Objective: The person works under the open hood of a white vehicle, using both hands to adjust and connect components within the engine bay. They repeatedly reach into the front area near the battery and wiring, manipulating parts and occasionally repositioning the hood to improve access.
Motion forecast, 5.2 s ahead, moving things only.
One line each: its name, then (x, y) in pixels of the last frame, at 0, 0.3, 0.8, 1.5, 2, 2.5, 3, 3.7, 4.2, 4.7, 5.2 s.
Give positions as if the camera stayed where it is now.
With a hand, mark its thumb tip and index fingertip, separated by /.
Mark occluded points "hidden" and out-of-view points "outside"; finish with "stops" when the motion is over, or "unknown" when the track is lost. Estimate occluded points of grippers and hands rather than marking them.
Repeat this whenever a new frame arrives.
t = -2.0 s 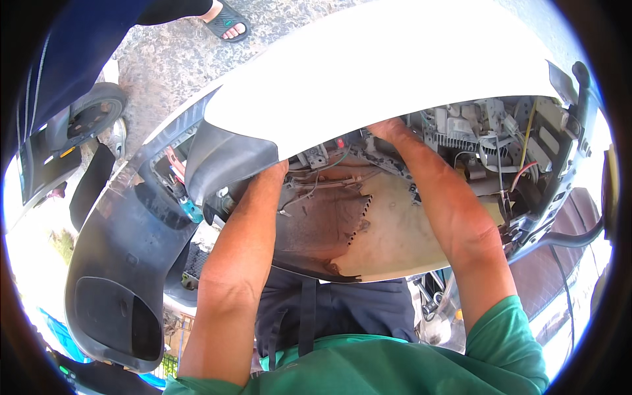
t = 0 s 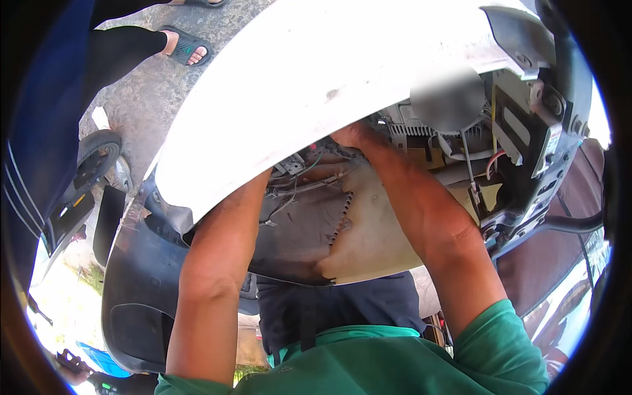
red metal bracket bar: hidden (298, 121) (297, 119) (280, 127) (282, 127) (317, 112) (313, 115) (309, 119) (286, 125) (298, 115) (289, 121)
left hand: (302, 120)/(283, 121) (283, 105)/(271, 99) (285, 119)/(270, 109) (252, 149)/(251, 150) (256, 150)/(251, 147) (259, 141)/(259, 143) (254, 139)/(249, 141) (251, 142)/(253, 140) (256, 145)/(251, 148) (292, 112)/(282, 101) (285, 90)/(271, 89)
right hand: (311, 117)/(317, 106) (302, 119)/(311, 108) (307, 125)/(312, 107) (302, 117)/(315, 93) (317, 122)/(328, 115) (308, 112)/(304, 119) (306, 115)/(303, 124) (306, 119)/(305, 126) (298, 118)/(300, 127) (305, 115)/(314, 122) (314, 125)/(323, 111)

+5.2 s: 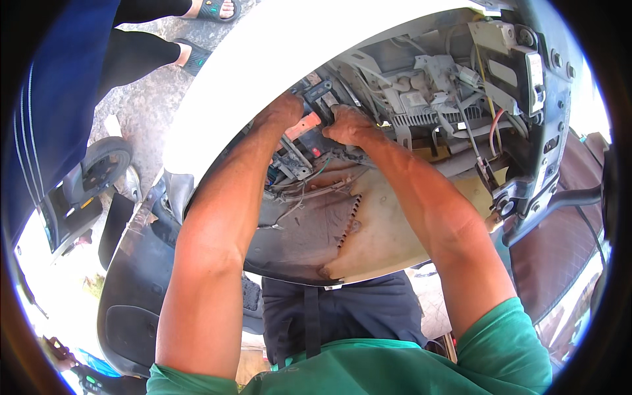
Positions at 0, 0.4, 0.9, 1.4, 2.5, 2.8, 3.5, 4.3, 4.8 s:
red metal bracket bar: (299, 126) (293, 130) (285, 136) (294, 130) hidden hidden hidden hidden (299, 131)
left hand: (296, 95)/(282, 96) (289, 99)/(280, 97) (283, 108)/(274, 104) (291, 105)/(279, 101) (300, 97)/(294, 89) (304, 97)/(296, 85) (300, 94)/(289, 76) (260, 144)/(253, 147) (243, 135)/(259, 139)
right hand: (324, 130)/(332, 118) (323, 137)/(333, 122) (326, 136)/(331, 128) (321, 137)/(329, 130) (317, 150)/(318, 151) (314, 150)/(316, 150) (315, 144)/(316, 146) (296, 134)/(302, 125) (314, 124)/(313, 119)

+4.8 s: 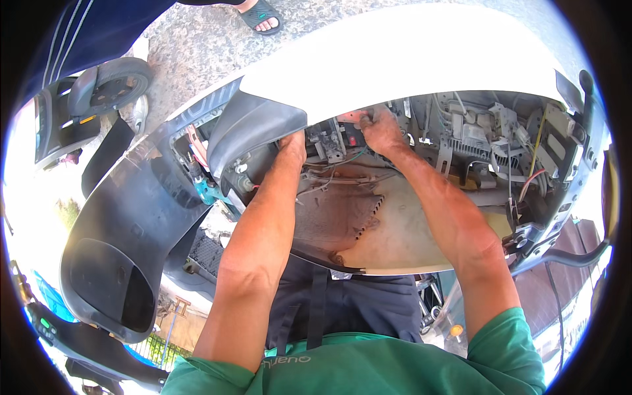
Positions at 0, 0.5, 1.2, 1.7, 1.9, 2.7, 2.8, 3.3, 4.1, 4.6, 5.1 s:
red metal bracket bar: (346, 117) (338, 117) (337, 115) (335, 113) (336, 113) (331, 113) (332, 112) (334, 114) (331, 114) (332, 116) (336, 116)
left hand: (289, 99)/(299, 110) (306, 134)/(296, 130) (306, 123)/(300, 123) (305, 125)/(298, 118) (298, 115)/(293, 112) (296, 115)/(293, 113) (297, 116)/(293, 114) (296, 115)/(294, 118) (295, 124)/(289, 114) (300, 130)/(292, 115) (307, 124)/(295, 116)
right hand: (364, 116)/(364, 111) (364, 113)/(364, 106) (360, 111)/(360, 104) (366, 108)/(364, 103) (361, 108)/(360, 102) (357, 106)/(358, 96) (355, 105)/(358, 99) (353, 110)/(350, 112) (350, 111)/(349, 118) (355, 113)/(350, 117) (360, 116)/(354, 119)

